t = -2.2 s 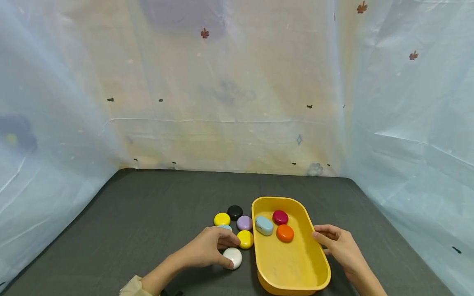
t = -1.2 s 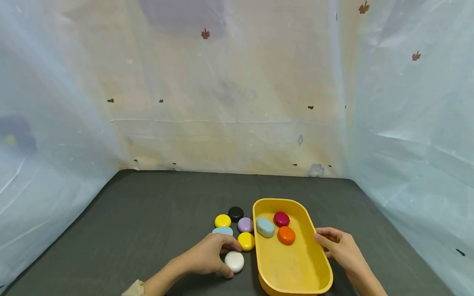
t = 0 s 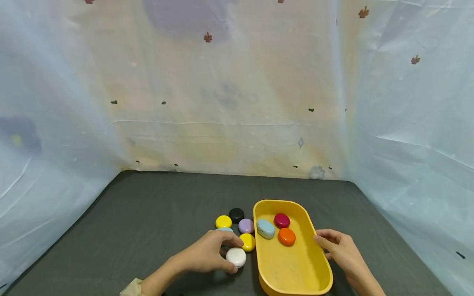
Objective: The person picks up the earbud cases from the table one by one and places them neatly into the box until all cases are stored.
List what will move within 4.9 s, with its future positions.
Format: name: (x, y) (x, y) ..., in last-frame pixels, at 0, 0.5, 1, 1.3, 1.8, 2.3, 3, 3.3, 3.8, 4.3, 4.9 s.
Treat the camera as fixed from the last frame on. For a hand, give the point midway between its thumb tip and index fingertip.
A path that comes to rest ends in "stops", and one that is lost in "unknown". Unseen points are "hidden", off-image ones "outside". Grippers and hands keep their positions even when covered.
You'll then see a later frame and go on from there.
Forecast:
white round earbud case: (236, 257) (236, 254) (236, 251) (236, 250) (237, 245) (253, 233) (267, 223) (270, 224) (275, 225) stops
left hand: (237, 260) (237, 256) (237, 254) (237, 253) (238, 250) (253, 235) (269, 225) (272, 225) (276, 228) stops

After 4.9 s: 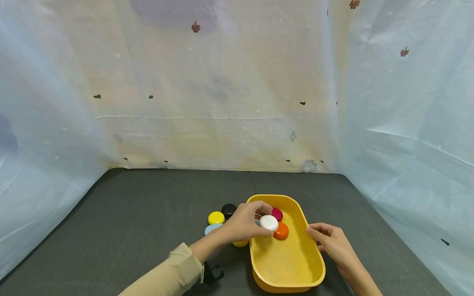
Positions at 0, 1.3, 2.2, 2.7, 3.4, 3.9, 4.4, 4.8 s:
white round earbud case: (269, 223) (273, 277) stops
left hand: (271, 224) (268, 222) (227, 217) (215, 222) (216, 226) (217, 229) (218, 238) (218, 239)

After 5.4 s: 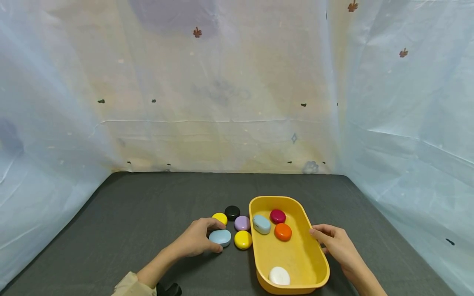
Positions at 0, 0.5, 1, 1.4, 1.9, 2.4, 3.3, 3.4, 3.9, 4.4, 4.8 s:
light blue oval earbud case: (220, 238) (220, 238) (220, 238) (220, 238) (220, 237) (221, 237) (221, 237) (221, 237) (222, 236) (230, 229) (245, 215)
left hand: (222, 241) (222, 241) (221, 241) (221, 241) (222, 239) (223, 239) (223, 239) (223, 239) (224, 240) (231, 231) (249, 218)

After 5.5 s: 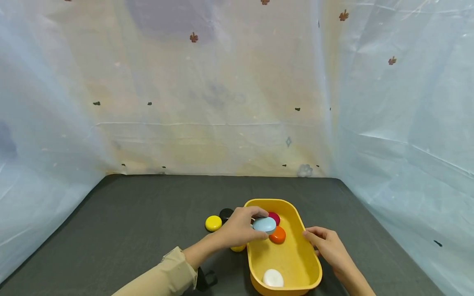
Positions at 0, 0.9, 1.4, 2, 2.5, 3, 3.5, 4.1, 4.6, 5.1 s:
light blue oval earbud case: (264, 224) (260, 258) stops
left hand: (266, 227) (258, 216) (232, 206) (212, 209) (211, 212) (209, 213) (210, 215) (212, 219) (213, 223) (212, 226)

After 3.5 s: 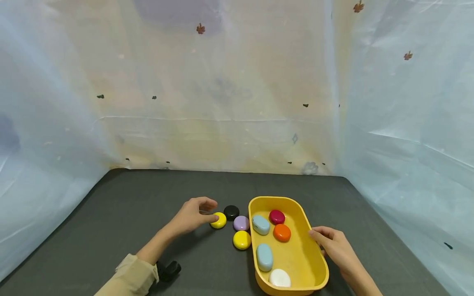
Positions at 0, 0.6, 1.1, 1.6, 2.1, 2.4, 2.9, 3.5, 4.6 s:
left hand: (215, 213) (216, 216) (217, 220) (216, 223) (216, 226) (218, 228) (219, 228) (220, 227) (223, 223)

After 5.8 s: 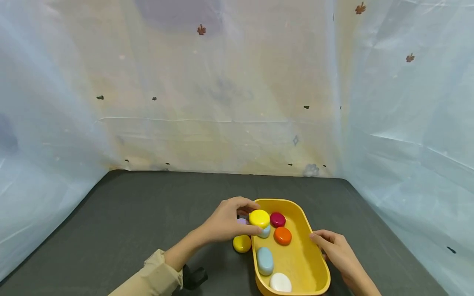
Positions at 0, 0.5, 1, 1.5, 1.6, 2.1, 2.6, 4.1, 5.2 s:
yellow round earbud case: (259, 219) (279, 230) (279, 233) (278, 252) stops
left hand: (258, 222) (280, 232) (279, 235) (270, 215) (266, 214) (256, 213) (241, 217) (242, 244) (242, 251)

